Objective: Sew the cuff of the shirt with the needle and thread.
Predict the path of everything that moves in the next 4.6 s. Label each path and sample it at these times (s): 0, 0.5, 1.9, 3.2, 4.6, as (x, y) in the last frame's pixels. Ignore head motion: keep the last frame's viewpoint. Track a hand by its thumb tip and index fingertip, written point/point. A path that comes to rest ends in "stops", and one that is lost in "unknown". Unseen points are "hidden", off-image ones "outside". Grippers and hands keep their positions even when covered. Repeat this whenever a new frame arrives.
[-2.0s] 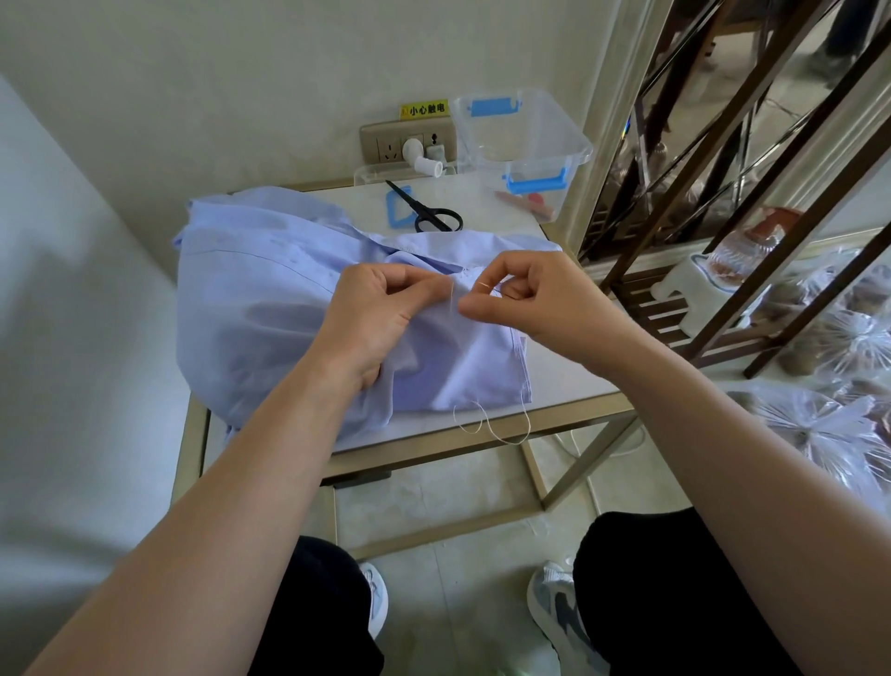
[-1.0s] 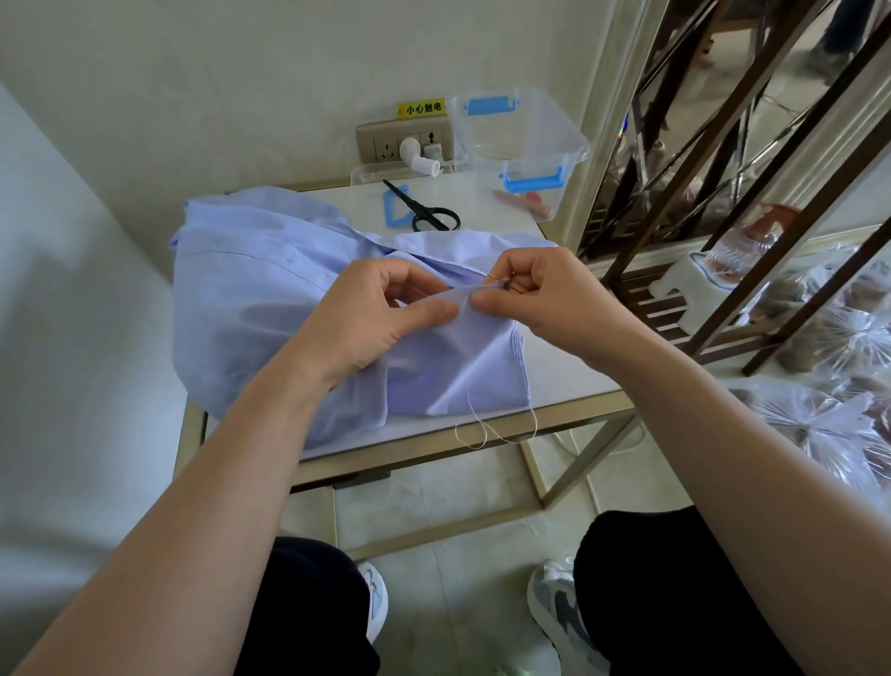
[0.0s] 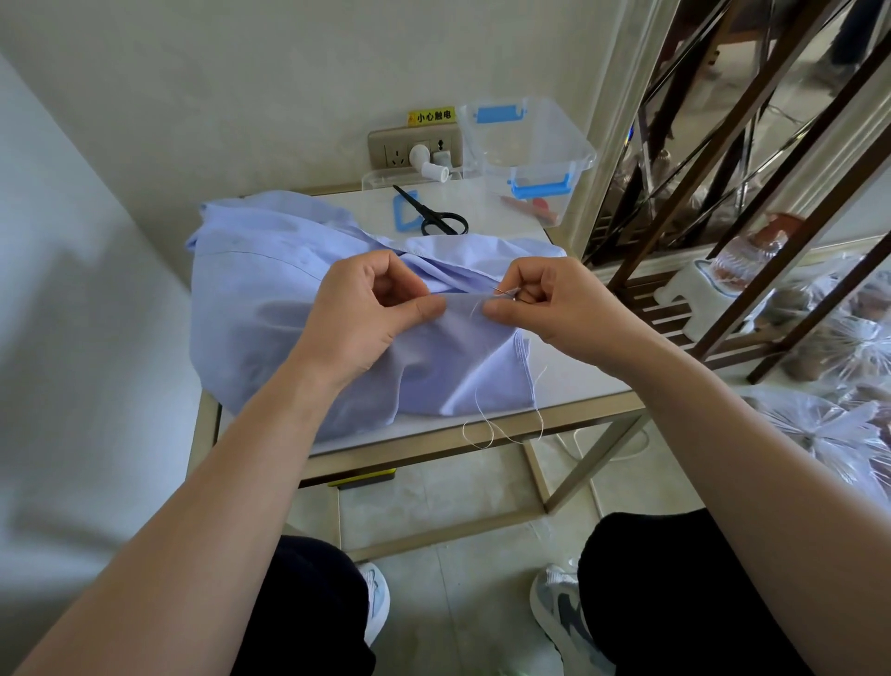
sewing needle with white thread: (508, 293) (506, 298) (509, 296) (495, 298) (489, 322)
left hand: (440, 304)/(425, 298) (444, 309)/(455, 306) (445, 318)/(455, 308) (462, 297)/(474, 295) (467, 312)/(481, 314)
right hand: (485, 306)/(504, 314) (482, 312)/(503, 320) (487, 310)/(505, 316) (503, 298)/(486, 302) (508, 326)/(468, 310)

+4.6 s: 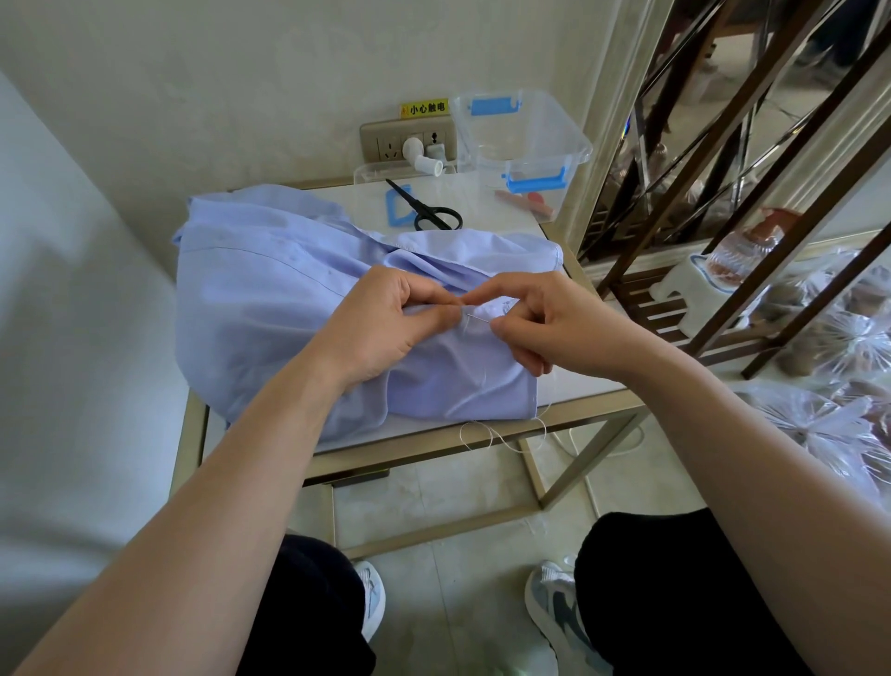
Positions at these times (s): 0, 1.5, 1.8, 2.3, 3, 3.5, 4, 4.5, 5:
sewing needle with white thread: (483, 319) (472, 315) (475, 296) (464, 297) (459, 294) (499, 469) (477, 284) (492, 381) (473, 292)
left hand: (460, 309)/(475, 312) (464, 317)/(474, 323) (461, 299)/(468, 308) (462, 300)/(469, 307) (466, 300)/(470, 314) (426, 273)/(431, 284) (447, 280)/(452, 295) (436, 279)/(438, 296) (448, 285)/(454, 298)
right hand: (503, 324)/(462, 307) (481, 315)/(490, 327) (499, 301)/(478, 295) (485, 308)/(483, 309) (462, 298)/(465, 297) (507, 480)/(505, 487) (443, 298)/(466, 295) (478, 417)/(481, 414) (452, 294)/(468, 303)

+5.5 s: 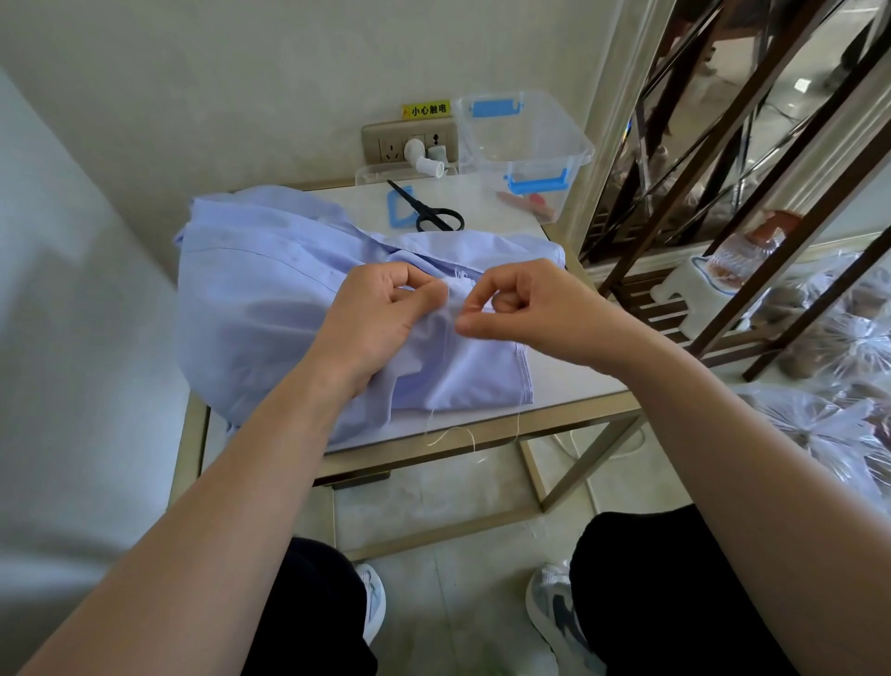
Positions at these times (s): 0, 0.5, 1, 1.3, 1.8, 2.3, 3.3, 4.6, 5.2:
sewing needle with white thread: (475, 311) (466, 303) (487, 300) (495, 291) (495, 298) (502, 296) (500, 296) stops
left hand: (444, 284)/(447, 299) (450, 293)/(459, 303) (462, 304)/(463, 319) (456, 330)/(434, 303) (430, 314)/(423, 312) (431, 300)/(425, 301) (438, 301)/(454, 309) (467, 307)/(470, 305) (460, 298)/(470, 297)
right hand: (455, 323)/(473, 325) (450, 317)/(469, 327) (465, 310)/(486, 319) (475, 306)/(495, 313) (476, 310)/(496, 314) (480, 310)/(502, 313) (483, 313)/(506, 319) (481, 308)/(495, 315) (502, 297)/(480, 304)

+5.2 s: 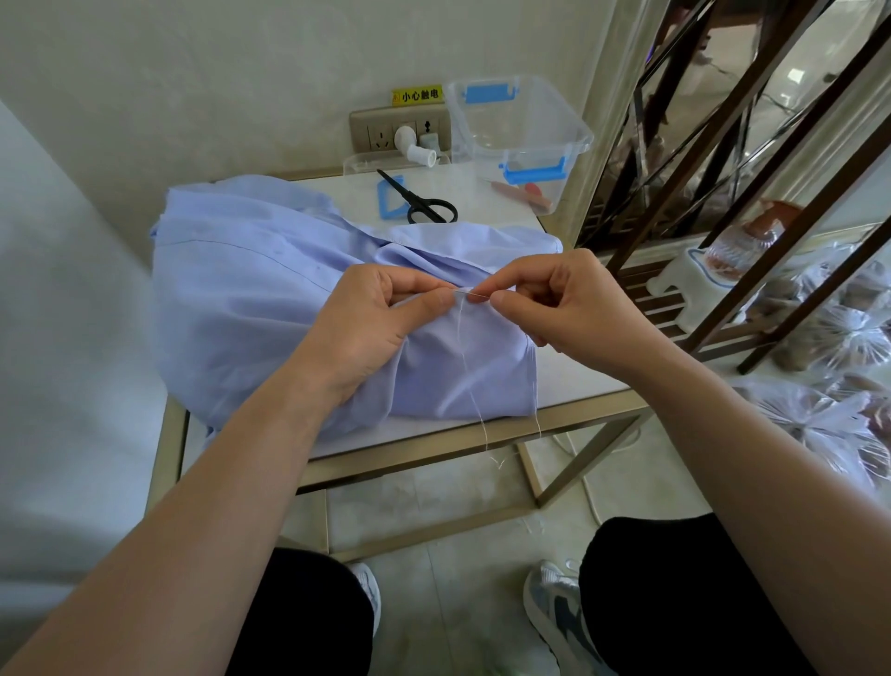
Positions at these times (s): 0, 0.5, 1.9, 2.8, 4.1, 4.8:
sewing needle with white thread: (489, 294) (483, 300) (472, 308) (465, 300) (443, 289) (495, 449)
left hand: (454, 295)/(464, 294) (449, 293)/(462, 294) (449, 304)/(459, 310) (449, 303)/(459, 315) (447, 299)/(452, 304) (422, 278)/(430, 288)
right hand: (498, 294)/(475, 301) (497, 295)/(467, 299) (493, 306)/(483, 315) (481, 300)/(480, 311) (460, 296)/(461, 288) (492, 446)/(490, 456)

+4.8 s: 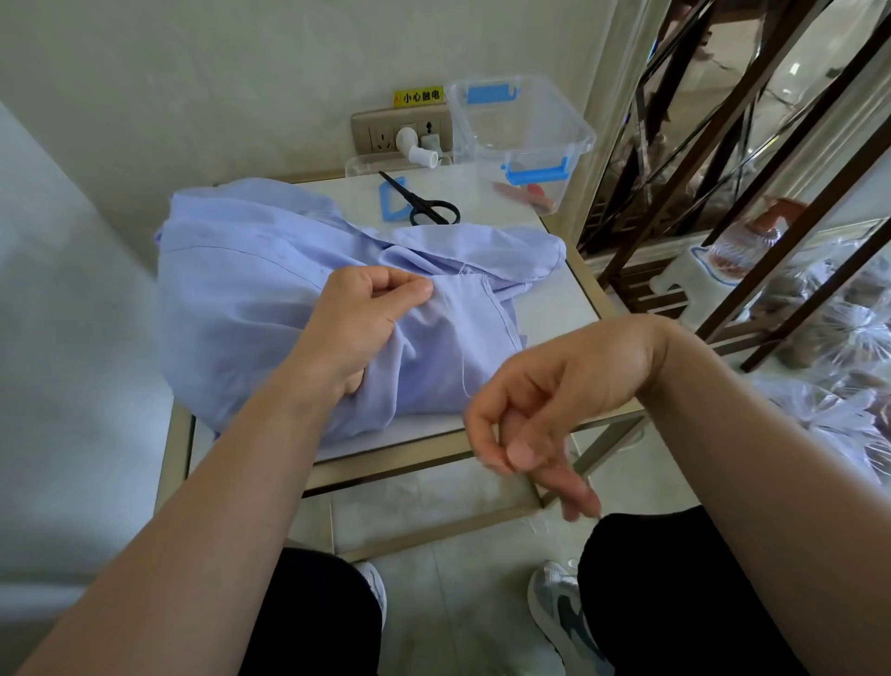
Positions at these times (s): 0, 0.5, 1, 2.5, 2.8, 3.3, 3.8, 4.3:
sewing needle with white thread: (501, 453) (469, 277) (484, 395) (471, 271) (486, 276) (486, 278) (484, 275) (481, 271)
left hand: (426, 281)/(433, 290) (442, 284)/(451, 293) (432, 279)/(437, 294) (454, 292)/(459, 297) (445, 319)/(426, 292) (435, 303)/(413, 310) (430, 291)/(438, 304) (447, 291)/(454, 294)
right hand: (498, 450)/(496, 460) (447, 298)/(463, 292) (478, 427)/(480, 426) (456, 293)/(451, 292) (463, 297)/(476, 306) (464, 297)/(480, 307) (466, 292)/(479, 308) (471, 287)/(469, 285)

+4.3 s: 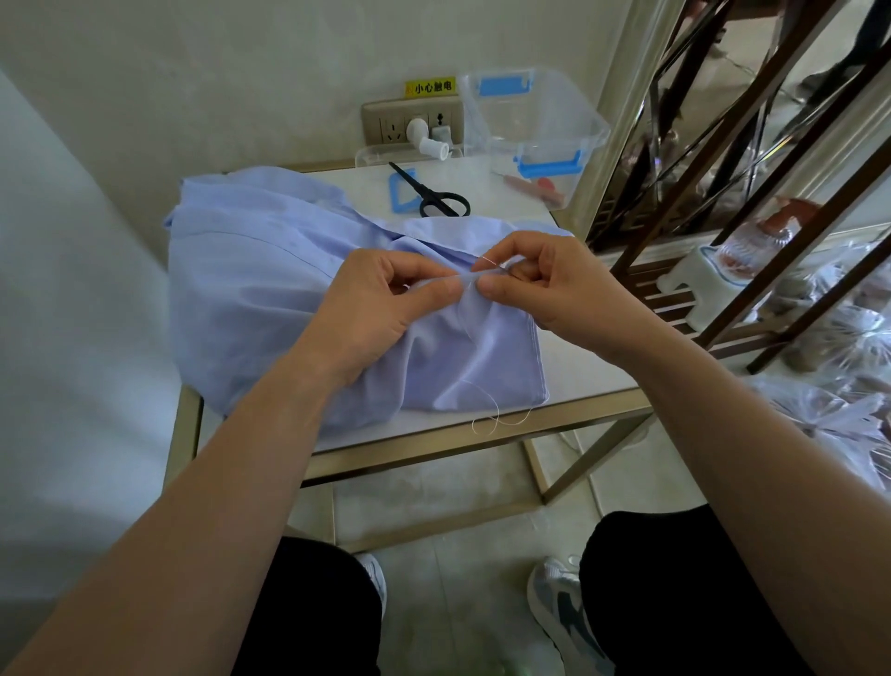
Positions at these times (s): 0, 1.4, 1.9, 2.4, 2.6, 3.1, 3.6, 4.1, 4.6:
sewing needle with white thread: (493, 263) (484, 289) (484, 297) (483, 308) (480, 309) (475, 304) (477, 303) (476, 296) (485, 300)
left hand: (459, 282)/(466, 285) (458, 286)/(466, 286) (460, 293)/(468, 293) (462, 302)/(472, 300) (455, 302)/(470, 304) (455, 298)/(452, 299) (455, 302)/(454, 304) (455, 294)/(458, 295) (462, 302)/(473, 300)
right hand: (483, 279)/(480, 277) (510, 290)/(469, 287) (512, 297)/(470, 295) (515, 314)/(457, 290) (511, 315)/(478, 303) (508, 312)/(479, 307) (510, 312)/(483, 308) (507, 296)/(489, 302) (506, 299)/(489, 304)

